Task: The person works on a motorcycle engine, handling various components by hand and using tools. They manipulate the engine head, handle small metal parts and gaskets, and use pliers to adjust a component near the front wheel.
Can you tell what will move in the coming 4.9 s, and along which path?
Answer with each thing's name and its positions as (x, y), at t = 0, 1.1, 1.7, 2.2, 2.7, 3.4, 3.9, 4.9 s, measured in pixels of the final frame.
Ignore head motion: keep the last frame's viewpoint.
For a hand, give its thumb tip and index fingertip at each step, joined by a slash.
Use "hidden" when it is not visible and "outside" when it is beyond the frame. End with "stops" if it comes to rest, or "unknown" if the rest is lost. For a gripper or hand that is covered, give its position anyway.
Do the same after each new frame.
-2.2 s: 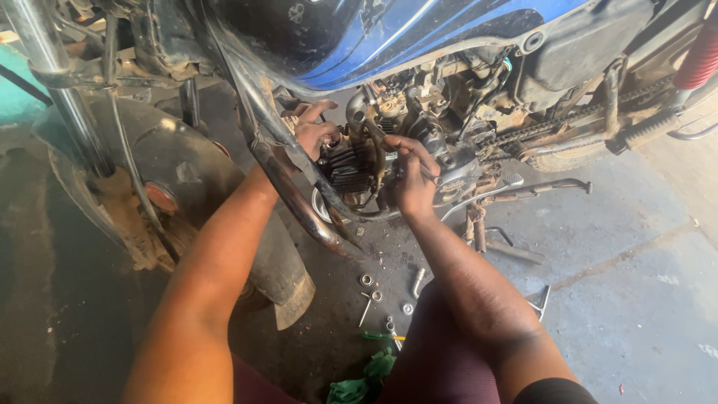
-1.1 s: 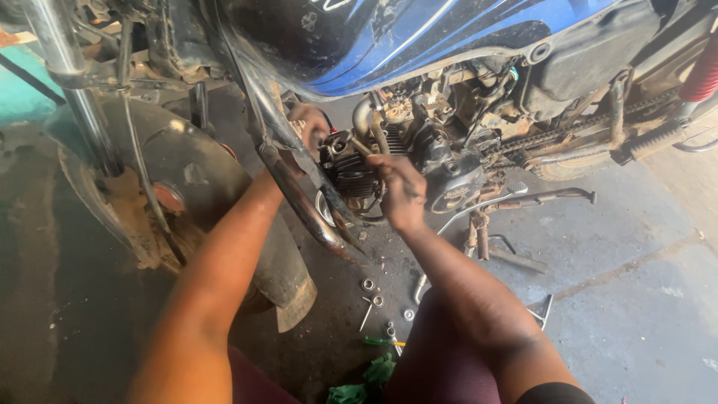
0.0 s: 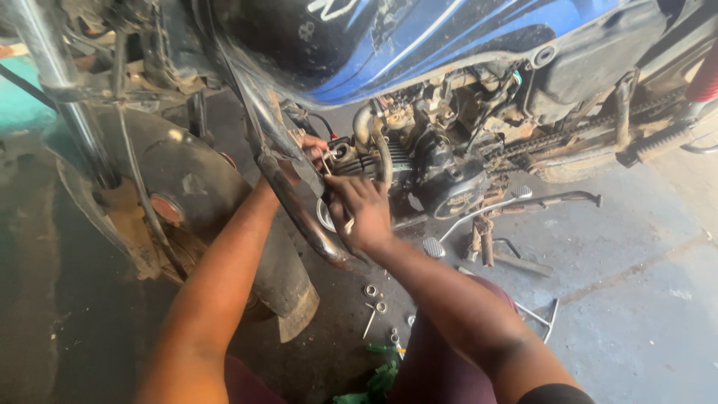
metal ring spanner: (337, 191) (340, 171) (338, 175) (360, 135) (350, 133) (343, 177) (335, 191) (407, 173)
right hand: (339, 204)/(331, 177) (347, 161)/(342, 161) (342, 174)/(336, 168) (361, 120)/(357, 125) (351, 121)/(357, 115) (346, 182)/(337, 166) (336, 202)/(331, 178) (414, 163)/(400, 151)

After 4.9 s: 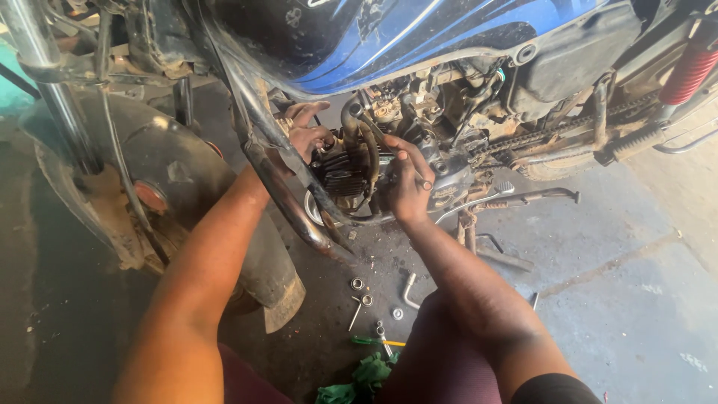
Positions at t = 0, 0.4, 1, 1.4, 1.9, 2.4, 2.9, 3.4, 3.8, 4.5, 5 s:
metal ring spanner: (397, 160) (396, 160) (339, 171) (334, 172) (336, 167) (336, 163) (333, 168) (328, 172) (327, 176) (397, 157) (397, 162)
left hand: (318, 143)/(329, 141) (322, 140)/(327, 143) (306, 143)/(312, 137) (309, 142)/(311, 132) (312, 140)/(313, 132) (312, 133)/(316, 127) (312, 132)/(316, 129) (313, 134)/(317, 130) (315, 138)/(320, 133) (322, 148)/(330, 141) (315, 143)/(332, 141)
right hand: (403, 151)/(390, 139) (401, 151)/(388, 140) (348, 183)/(333, 165) (341, 183)/(328, 163) (341, 176)/(332, 161) (345, 170)/(326, 155) (337, 182)/(326, 161) (327, 191)/(320, 168) (322, 192)/(321, 169) (406, 148)/(394, 143) (402, 151)/(391, 148)

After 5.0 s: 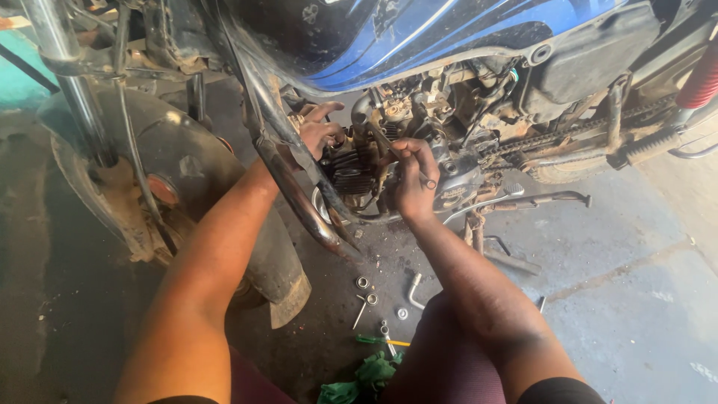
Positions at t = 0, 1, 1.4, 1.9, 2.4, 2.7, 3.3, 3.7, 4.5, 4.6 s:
metal ring spanner: (402, 162) (364, 162) (336, 173) (348, 156) (349, 127) (345, 127) (336, 134) (333, 152) (325, 168) (324, 170)
left hand: (322, 141)/(339, 139) (321, 122)/(327, 126) (291, 133)/(300, 138) (318, 162)/(329, 143) (317, 156)/(328, 144) (317, 151)/(326, 146) (317, 150)/(328, 144) (316, 149)/(332, 140) (275, 133)/(284, 119) (276, 135)/(287, 120)
right hand: (407, 150)/(396, 147) (378, 168)/(362, 161) (339, 181)/(331, 162) (349, 151)/(339, 146) (346, 115)/(345, 105) (335, 125)/(323, 116) (328, 124)/(335, 124) (342, 159)/(332, 150) (332, 169)/(318, 167) (332, 173)/(314, 162)

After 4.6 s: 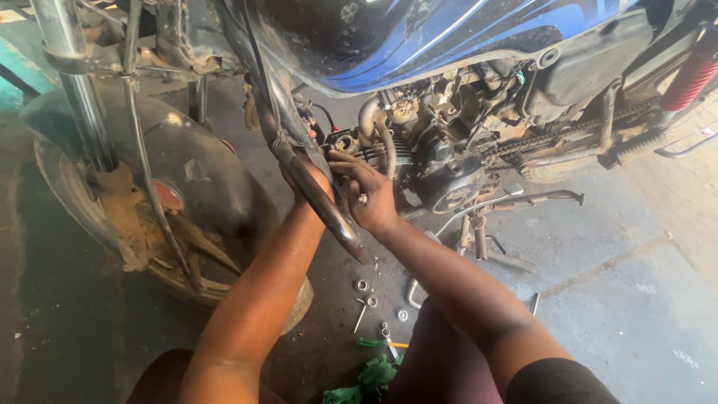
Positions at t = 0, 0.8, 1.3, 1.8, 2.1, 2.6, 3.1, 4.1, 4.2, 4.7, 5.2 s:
metal ring spanner: (347, 175) (345, 185) (415, 153) (446, 152) (442, 153) (446, 157) (431, 183) (370, 136) (366, 132) (359, 143) (362, 158)
left hand: (288, 138)/(298, 123) (296, 134)/(306, 117) (329, 127)/(336, 116) (346, 144)/(354, 138) (349, 144)/(356, 139) (351, 142)/(355, 139) (334, 127)/(333, 126) (383, 250)/(363, 254) (381, 250)/(361, 255) (376, 249)/(368, 248) (374, 243)/(360, 251)
right hand: (355, 178)/(336, 167) (331, 198)/(334, 169) (444, 150)/(421, 147) (468, 145)/(453, 136) (464, 146)/(449, 137) (469, 146)/(453, 138) (447, 141)/(426, 140) (381, 105)/(375, 130) (374, 101)/(372, 122) (373, 143)/(363, 123) (372, 147)/(360, 150)

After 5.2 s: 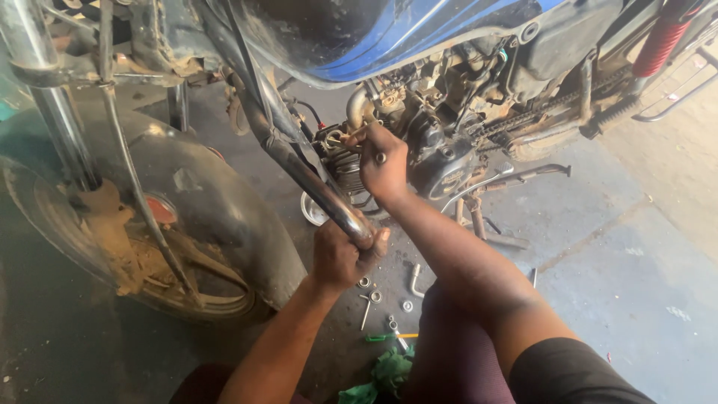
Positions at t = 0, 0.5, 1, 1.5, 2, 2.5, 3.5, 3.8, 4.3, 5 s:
metal ring spanner: (359, 147) (356, 151) (352, 159) (350, 169) (409, 124) (432, 121) (437, 123) (439, 126) (449, 129) (436, 129)
left hand: (387, 229)/(373, 240) (387, 227)/(369, 243) (387, 227)/(373, 243) (395, 238)/(378, 246) (316, 177)/(313, 177) (325, 133)/(332, 125) (323, 129)/(339, 129) (330, 131)/(343, 130) (326, 137)/(341, 137) (312, 140)/(317, 132)
right hand: (367, 134)/(356, 139) (366, 144)/(356, 149) (364, 158)/(350, 159) (357, 160)/(346, 167) (430, 118)/(416, 126) (452, 113)/(440, 119) (459, 110)/(447, 114) (458, 115)/(448, 116) (461, 124)/(450, 123) (456, 119)/(443, 121)

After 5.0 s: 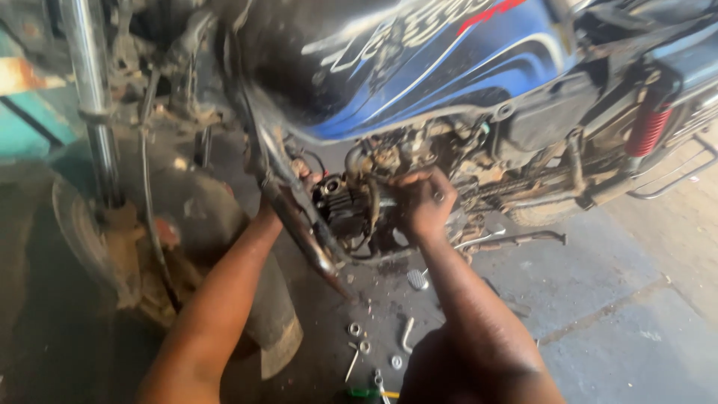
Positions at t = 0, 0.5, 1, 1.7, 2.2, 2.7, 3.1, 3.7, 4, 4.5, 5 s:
left hand: (307, 187)/(313, 180) (329, 184)/(333, 170) (330, 185)/(335, 177) (319, 196)/(336, 173) (317, 197)/(336, 172) (326, 199)/(344, 172) (330, 195)/(340, 173) (330, 200)/(341, 173) (332, 187)/(342, 173) (323, 198)/(344, 171) (321, 190)/(338, 167)

